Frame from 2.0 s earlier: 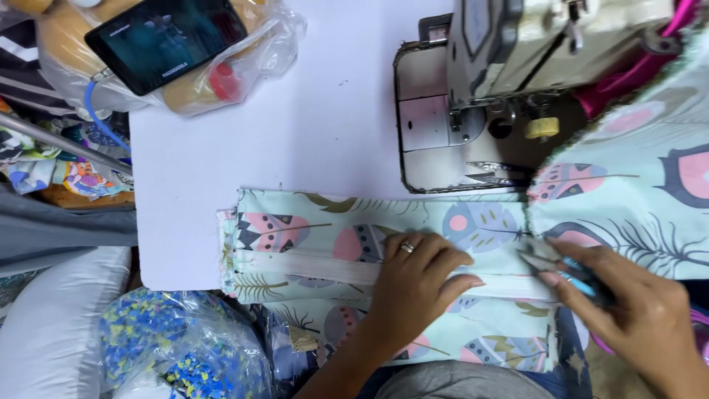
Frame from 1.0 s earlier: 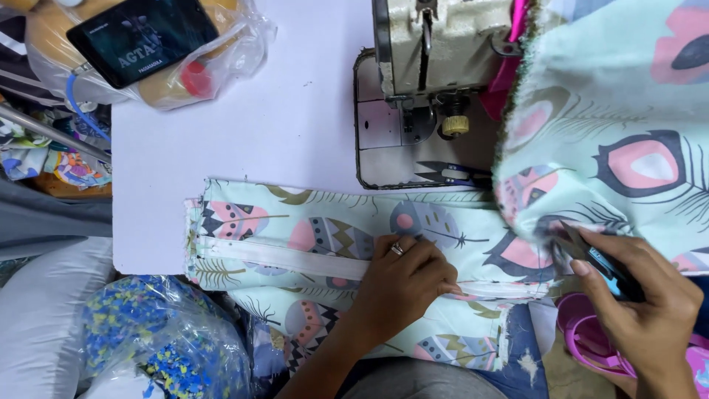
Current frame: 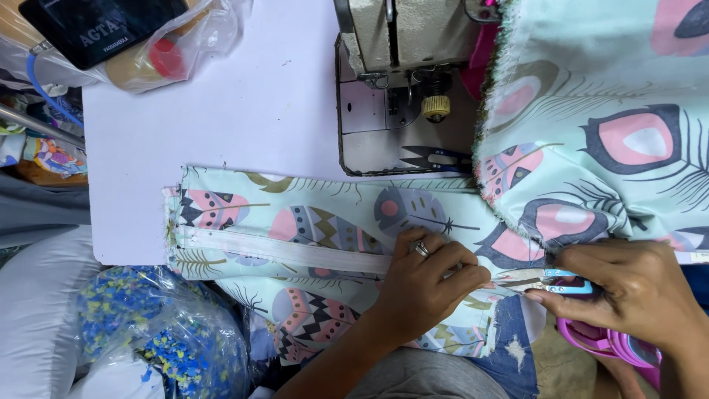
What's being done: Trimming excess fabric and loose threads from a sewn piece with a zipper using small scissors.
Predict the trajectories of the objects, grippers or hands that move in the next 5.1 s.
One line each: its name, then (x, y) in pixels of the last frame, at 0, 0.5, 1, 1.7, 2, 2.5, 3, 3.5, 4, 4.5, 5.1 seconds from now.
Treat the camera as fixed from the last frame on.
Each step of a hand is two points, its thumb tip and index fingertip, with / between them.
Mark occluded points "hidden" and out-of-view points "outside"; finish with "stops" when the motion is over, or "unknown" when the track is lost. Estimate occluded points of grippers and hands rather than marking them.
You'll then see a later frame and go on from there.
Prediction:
blue-handled thread snips: (547, 280) (546, 280) (546, 282) (536, 282) (534, 283) (537, 284) (552, 285) (528, 286) stops
left hand: (496, 273)/(477, 281) (490, 270)/(476, 279) (489, 270)/(474, 275) (490, 273)/(475, 276) (467, 278)/(452, 273) (462, 272)/(449, 274) (462, 270)/(448, 273) (466, 274)/(448, 271) stops
right hand: (534, 291)/(574, 282) (534, 288)/(578, 285) (534, 288)/(583, 292) (525, 290)/(554, 282) (525, 293)/(555, 282) (525, 293)/(552, 282) (537, 298)/(552, 283) (515, 294)/(563, 290) (516, 295)/(570, 302) (506, 296)/(558, 297) (510, 288)/(560, 299)

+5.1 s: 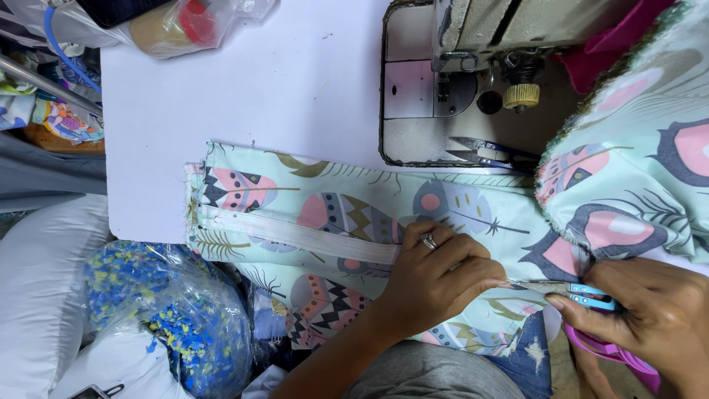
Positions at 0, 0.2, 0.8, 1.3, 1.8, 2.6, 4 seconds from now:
blue-handled thread snips: (569, 293) (597, 295) (562, 294) (558, 287) (561, 289) (561, 289) (551, 285)
left hand: (509, 278)/(491, 273) (511, 277)/(494, 273) (480, 267)/(463, 270) (479, 262)/(464, 271) stops
right hand: (554, 292)/(609, 308) (576, 306)/(628, 318) (547, 299)/(592, 307) (542, 291)/(590, 295) (545, 297)/(591, 301) (546, 296)/(599, 304) (540, 289)/(567, 281)

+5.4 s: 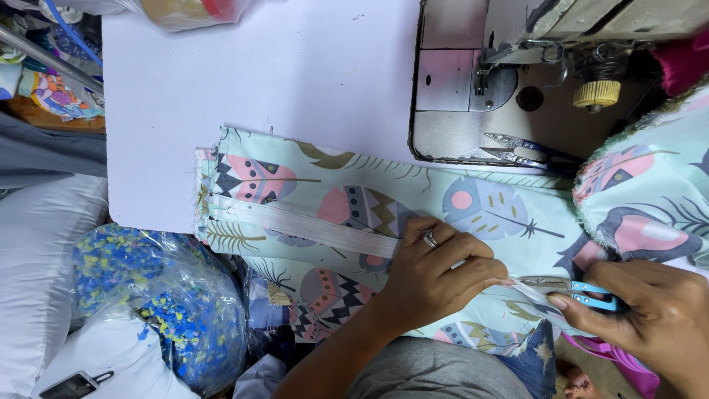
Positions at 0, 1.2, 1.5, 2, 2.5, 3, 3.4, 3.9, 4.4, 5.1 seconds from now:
blue-handled thread snips: (571, 292) (565, 289) (563, 288) (563, 289) (555, 289) (554, 288) (552, 287) (553, 287) (554, 285) (542, 283)
left hand: (516, 270)/(495, 273) (494, 260)/(488, 265) (495, 260)/(490, 267) (496, 261)/(489, 266) (501, 264)/(490, 267) (500, 265)/(489, 267) (502, 268)/(488, 268) (500, 266)/(490, 269) (499, 266)/(488, 266) (472, 260)/(451, 263)
right hand: (558, 295)/(603, 306) (552, 293)/(589, 291) (552, 293)/(590, 290) (556, 289)/(594, 294) (540, 295)/(590, 299) (543, 297)/(582, 284) (541, 295)/(586, 293) (540, 293)/(585, 294) (545, 286)/(590, 291) (533, 291)/(578, 289)

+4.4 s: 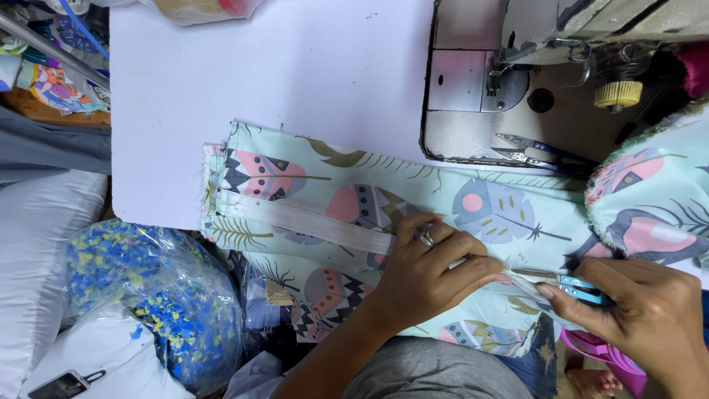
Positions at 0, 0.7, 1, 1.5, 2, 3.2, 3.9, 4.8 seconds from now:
blue-handled thread snips: (558, 285) (546, 283) (545, 283) (548, 286) (541, 282) (534, 280) (526, 279) (528, 279)
left hand: (507, 265)/(496, 265) (479, 259)/(459, 261) (481, 262)/(459, 260) (482, 262)/(457, 261) (483, 264)/(460, 260) (474, 273)/(458, 257) (466, 254)/(444, 257) (465, 257)/(447, 258)
right hand: (549, 286)/(593, 291) (538, 291)/(582, 289) (535, 288)/(575, 285) (537, 290)/(584, 293) (528, 285)/(564, 281) (524, 281)/(570, 287) (512, 288)/(556, 284) (511, 289)/(553, 282)

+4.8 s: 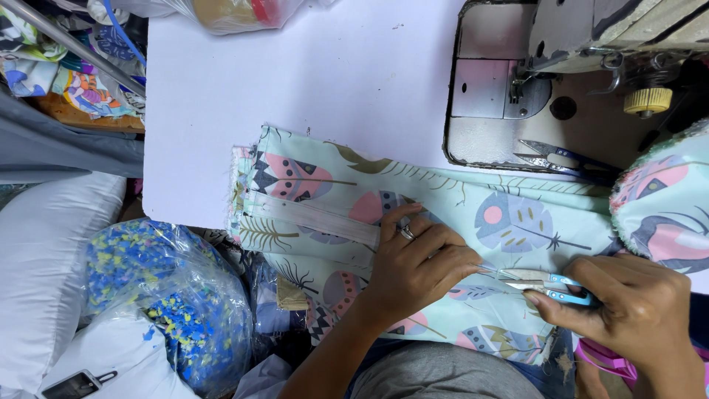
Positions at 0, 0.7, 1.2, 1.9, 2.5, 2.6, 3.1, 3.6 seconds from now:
blue-handled thread snips: (548, 285) (542, 283) (539, 282) (589, 236) (655, 209) (662, 194) (578, 303) hidden
mint feather-print cover with zipper: (417, 257) (417, 257) (416, 258) (422, 258) (446, 244) (447, 237) (425, 278) (400, 262)
left hand: (487, 260)/(470, 261) (487, 255)/(474, 262) (487, 257)/(472, 260) (358, 192)/(318, 139) (274, 131)/(235, 168) (266, 120)/(223, 160) (452, 303)/(489, 193) (247, 304)/(247, 253)
right hand: (531, 294)/(574, 288) (528, 292)/(569, 288) (527, 283)/(569, 288) (553, 236)/(591, 251) (673, 206)/(684, 188) (674, 192)/(686, 193) (583, 258)/(591, 275) outside

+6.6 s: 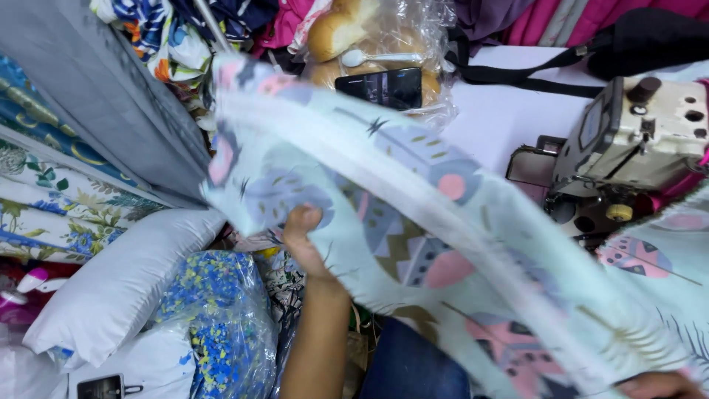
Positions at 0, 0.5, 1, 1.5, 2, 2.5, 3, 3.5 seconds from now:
blue-handled thread snips: hidden hidden (563, 305) (584, 311) (584, 313) (594, 314) (596, 314) (580, 307)
mint feather-print cover with zipper: (432, 227) (472, 280) (438, 257) (443, 264) (446, 279) (437, 272) (431, 263) (433, 266)
left hand: (320, 222)/(315, 167) (400, 268)/(398, 253) (465, 327)/(478, 287) (496, 311)/(508, 287) (381, 256)/(344, 224) (386, 243)/(350, 215) (374, 216)/(370, 190) (395, 212)/(393, 213)

